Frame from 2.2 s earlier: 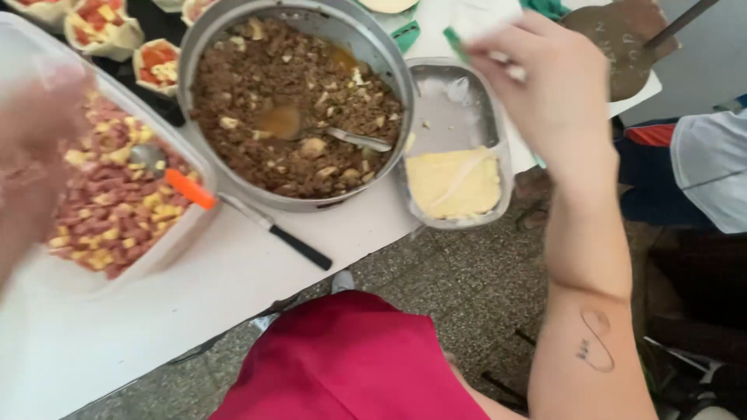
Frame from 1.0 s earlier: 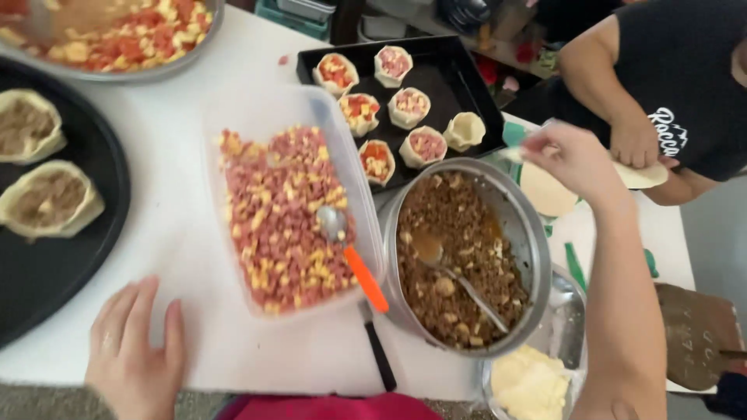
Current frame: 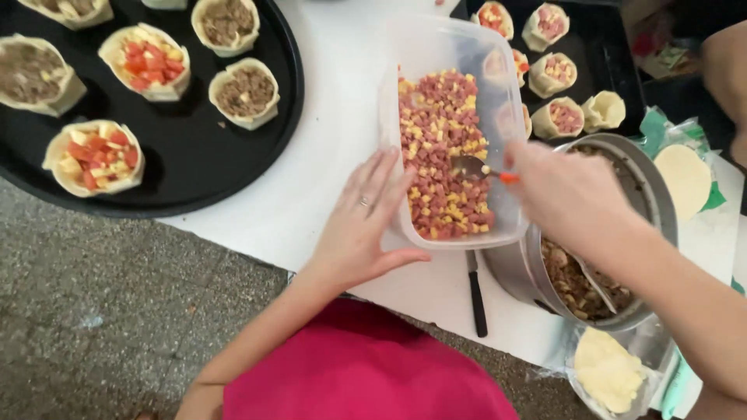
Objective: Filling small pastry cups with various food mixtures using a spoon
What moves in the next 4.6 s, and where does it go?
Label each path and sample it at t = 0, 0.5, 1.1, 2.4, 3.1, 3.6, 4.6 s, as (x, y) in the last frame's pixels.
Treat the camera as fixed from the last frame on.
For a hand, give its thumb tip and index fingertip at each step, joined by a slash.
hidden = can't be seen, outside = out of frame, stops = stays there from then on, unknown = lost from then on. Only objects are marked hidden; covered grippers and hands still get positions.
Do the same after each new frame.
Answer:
orange-handled spoon: (495, 174) (444, 128) (509, 124) (650, 121) (432, 77) (488, 110) (628, 98)
clear plastic tub of diced ham and cheese: (453, 134) (452, 145) (452, 145) (419, 154) (450, 145) (447, 147) (428, 153)
left hand: (429, 257)/(412, 174) (429, 256)/(414, 183) (412, 228)/(417, 182) (392, 177)/(359, 135) (421, 246)/(410, 176) (419, 255)/(407, 178) (393, 211)/(377, 152)
right hand: (524, 183)/(517, 164) (447, 135)/(455, 128) (539, 131)/(538, 121) (664, 144)/(665, 137) (436, 81)/(444, 79) (501, 107)/(497, 105) (643, 97)/(632, 103)

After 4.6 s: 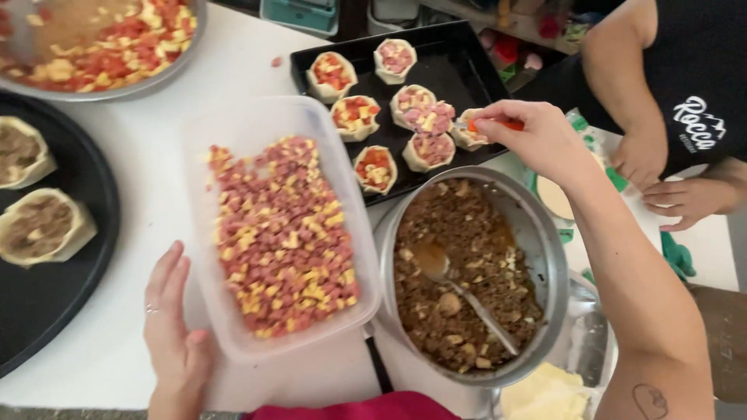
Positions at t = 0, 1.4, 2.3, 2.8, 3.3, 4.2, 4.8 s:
orange-handled spoon: (469, 125) (507, 141) (533, 92) (256, 154) (298, 187) (511, 130) (522, 129)
clear plastic tub of diced ham and cheese: (280, 228) (267, 226) (285, 218) (275, 225) (264, 226) (272, 223) (274, 222)
left hand: (199, 335)/(185, 262) (198, 313)/(183, 248) (224, 332)/(202, 266) (250, 369)/(225, 293) (232, 374)/(214, 283) (192, 294)/(184, 238) (199, 292)/(202, 239)
right hand: (479, 124)/(474, 129) (515, 139)/(521, 147) (538, 98)/(546, 97) (272, 152)/(280, 147) (312, 191)/(313, 179) (518, 133)/(523, 137) (538, 130)/(539, 127)

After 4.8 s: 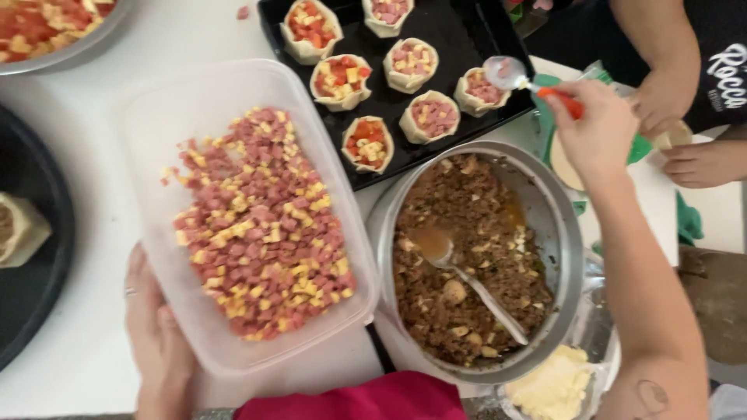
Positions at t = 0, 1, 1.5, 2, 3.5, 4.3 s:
orange-handled spoon: (536, 89) (231, 200) (290, 172) (433, 119) (537, 94) (534, 102)
left hand: (165, 310)/(169, 239) (225, 394)/(184, 292) (189, 378)/(172, 289) (163, 353)/(138, 273) unknown
right hand: (554, 90)/(555, 85) (245, 198)/(258, 184) (308, 174)/(317, 170) (445, 129)/(451, 121) (546, 101)/(543, 99) (549, 103)/(546, 105)

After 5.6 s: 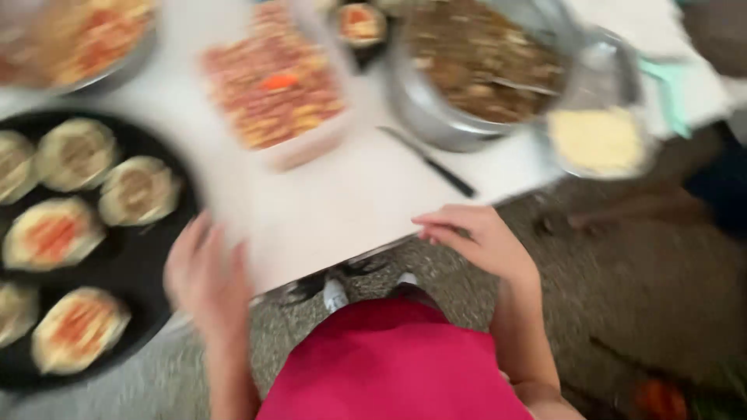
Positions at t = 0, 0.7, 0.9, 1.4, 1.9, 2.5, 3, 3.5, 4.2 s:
orange-handled spoon: (278, 82) (278, 82) (278, 82) (278, 82) (278, 82) (278, 82) (285, 79) (292, 76) outside
clear plastic tub of diced ham and cheese: (271, 76) (271, 76) (271, 76) (271, 76) (271, 76) (271, 76) (271, 76) (297, 73) outside
metal tray with cheese block: (598, 105) (595, 103) (596, 106) (583, 116) (597, 143) (710, 108) (391, 285) outside (312, 311)
clear plastic cheese wrap: (595, 140) (595, 140) (604, 145) (574, 191) (593, 222) (602, 236) (478, 355) (437, 404) (413, 364)
left hand: (244, 235)/(222, 219) (567, 136)/(567, 116) (605, 162)/(587, 137) (621, 208)/(617, 200) (589, 229)/(576, 219) (603, 237)/(586, 205) (373, 398)/(360, 345) outside outside/(265, 346)
right hand: (433, 231)/(422, 224) (652, 140)/(636, 151) (652, 146)/(635, 147) (646, 161)/(627, 164) (632, 168)/(628, 158) (726, 170)/(740, 151) (620, 176)/(592, 160) (341, 78)/(350, 62) outside

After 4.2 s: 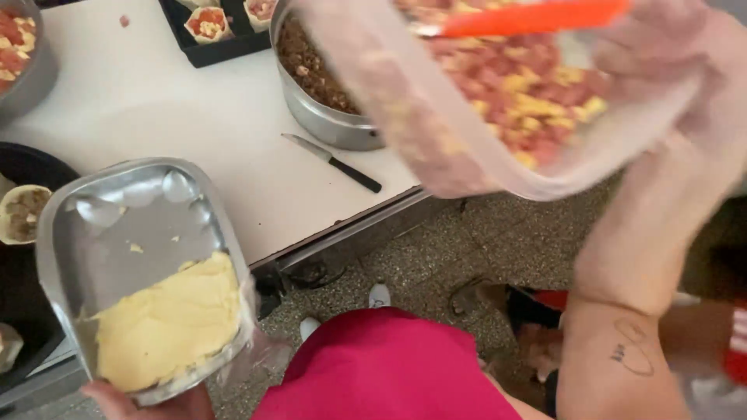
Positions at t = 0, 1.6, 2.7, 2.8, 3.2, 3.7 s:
clear plastic tub of diced ham and cheese: (502, 87) hidden (380, 137) stops
metal tray with cheese block: (146, 278) (187, 165) (175, 157) (170, 156) (177, 155) (177, 155)
mint green cheese slicer: hidden hidden (189, 178) (192, 170) (231, 129) (246, 130)
clear plastic cheese wrap: (251, 344) (262, 255) (255, 251) stops
left hand: (84, 396)/(104, 316) (154, 237)/(140, 222) (161, 233)/(133, 199) (153, 230)/(127, 198) (196, 190)/(182, 177) (180, 187)/(178, 170)

